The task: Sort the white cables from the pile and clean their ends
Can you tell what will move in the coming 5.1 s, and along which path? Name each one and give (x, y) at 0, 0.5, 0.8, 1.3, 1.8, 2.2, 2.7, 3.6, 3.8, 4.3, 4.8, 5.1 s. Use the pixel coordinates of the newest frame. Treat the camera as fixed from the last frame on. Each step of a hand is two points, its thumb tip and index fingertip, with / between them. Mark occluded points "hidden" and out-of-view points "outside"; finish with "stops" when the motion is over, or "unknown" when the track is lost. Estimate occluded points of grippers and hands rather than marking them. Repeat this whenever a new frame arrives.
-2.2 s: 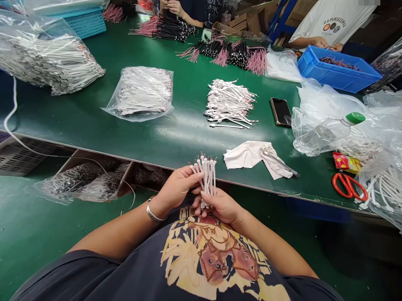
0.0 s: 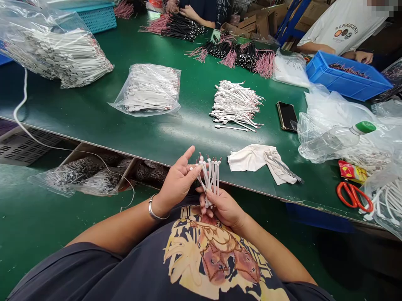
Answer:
handful of short white cables: (209, 179) (209, 180) (209, 179) (210, 180) (209, 180) (210, 178) (212, 177) (215, 175) (212, 177) (206, 185) (202, 192) (202, 192)
left hand: (202, 167)/(194, 147) (202, 167)/(194, 147) (201, 166)/(196, 151) (202, 166)/(202, 156) (201, 166)/(204, 162) (197, 165)/(201, 163) (200, 172)/(205, 171) (202, 188)/(203, 189) (209, 193)/(209, 197) (220, 190)/(216, 192) (218, 186)/(217, 188) (220, 182)/(218, 185)
right hand: (206, 191)/(197, 191) (206, 190)/(197, 190) (206, 191)/(197, 190) (206, 191)/(197, 190) (205, 190)/(197, 190) (207, 188)/(198, 188) (208, 186)/(199, 188) (213, 186)/(204, 189) (210, 190)/(204, 199) (205, 208)/(197, 207) (225, 186)/(217, 183) (225, 178)/(219, 181)

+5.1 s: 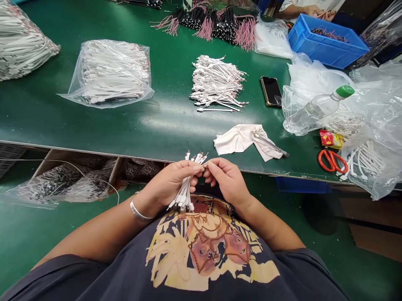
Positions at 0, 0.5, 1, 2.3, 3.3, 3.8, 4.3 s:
left hand: (205, 169)/(203, 172) (203, 167)/(202, 169) (199, 163)/(201, 164) (200, 164)/(199, 168) (201, 161)/(204, 163) stops
right hand: (209, 164)/(205, 168) (212, 158)/(205, 164) (210, 165)/(206, 168) (206, 163)/(202, 165) (210, 159)/(205, 156) (211, 160)/(206, 163) (209, 159)/(204, 163)

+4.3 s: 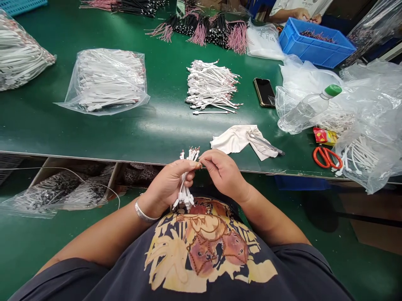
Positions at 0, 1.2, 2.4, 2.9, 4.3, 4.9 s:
handful of short white cables: (185, 180) (185, 180) (182, 181) (176, 177) (182, 170) (178, 181)
red-handled scissors: (325, 156) (325, 156) (325, 156) (325, 156) (329, 163) (216, 175)
left hand: (198, 164)/(199, 166) (199, 165)/(200, 166) (193, 165)/(195, 164) (187, 162)/(188, 160) (192, 157)/(193, 156) (188, 164)/(190, 163)
right hand: (205, 161)/(201, 165) (204, 160)/(201, 167) (207, 157)/(202, 161) (260, 141)/(256, 138) (313, 165)/(314, 166) (209, 184)/(219, 175)

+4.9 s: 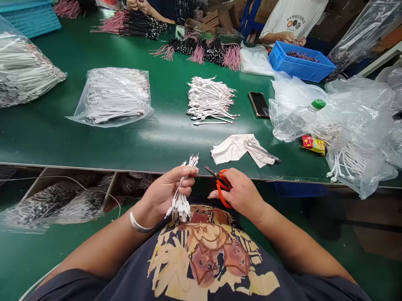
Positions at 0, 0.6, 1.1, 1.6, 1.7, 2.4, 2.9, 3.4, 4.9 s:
handful of short white cables: (183, 189) (184, 192) (184, 193) (184, 193) (184, 193) (183, 193) (183, 191) (182, 185) (189, 177)
red-handled scissors: (219, 182) (219, 183) (217, 185) (216, 186) (216, 186) (216, 187) (232, 180) (276, 158) (279, 157)
left hand: (192, 172)/(194, 171) (193, 177)/(196, 175) (194, 178)/(196, 177) (194, 178)/(195, 176) (194, 178)/(195, 176) (194, 177)/(195, 176) (193, 177)/(196, 176) (195, 176)/(196, 178) (202, 183)/(203, 186)
right hand: (212, 192)/(221, 182) (213, 187)/(220, 182) (211, 189)/(218, 183) (207, 190)/(219, 188) (207, 190)/(220, 189) (206, 192)/(221, 191) (223, 181)/(233, 177) (278, 157)/(284, 159) (208, 165)/(207, 159)

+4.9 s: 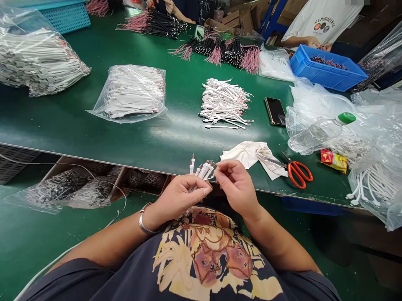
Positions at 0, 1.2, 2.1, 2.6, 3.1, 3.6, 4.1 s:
handful of short white cables: (197, 182) (201, 187) (200, 192) (192, 177) stops
left hand: (210, 190)/(211, 193) (206, 191)/(214, 187) (211, 184)/(213, 183) (199, 169)/(202, 162) (198, 168)/(201, 161) (197, 169)/(201, 162) (195, 166)/(199, 161)
right hand: (219, 173)/(218, 166) (195, 203)/(192, 210) (200, 212)/(192, 216) (209, 194)/(208, 197) (210, 194)/(212, 202) (209, 191)/(211, 199) (207, 197)/(206, 205)

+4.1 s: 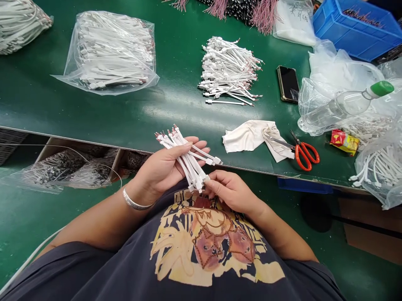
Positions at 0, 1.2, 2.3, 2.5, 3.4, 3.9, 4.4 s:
right hand: (207, 180)/(206, 188) (209, 174)/(205, 181) (212, 175)/(210, 185) (209, 178)/(207, 185) (205, 181)/(205, 186) (204, 183)/(205, 187) (203, 175)/(196, 175)

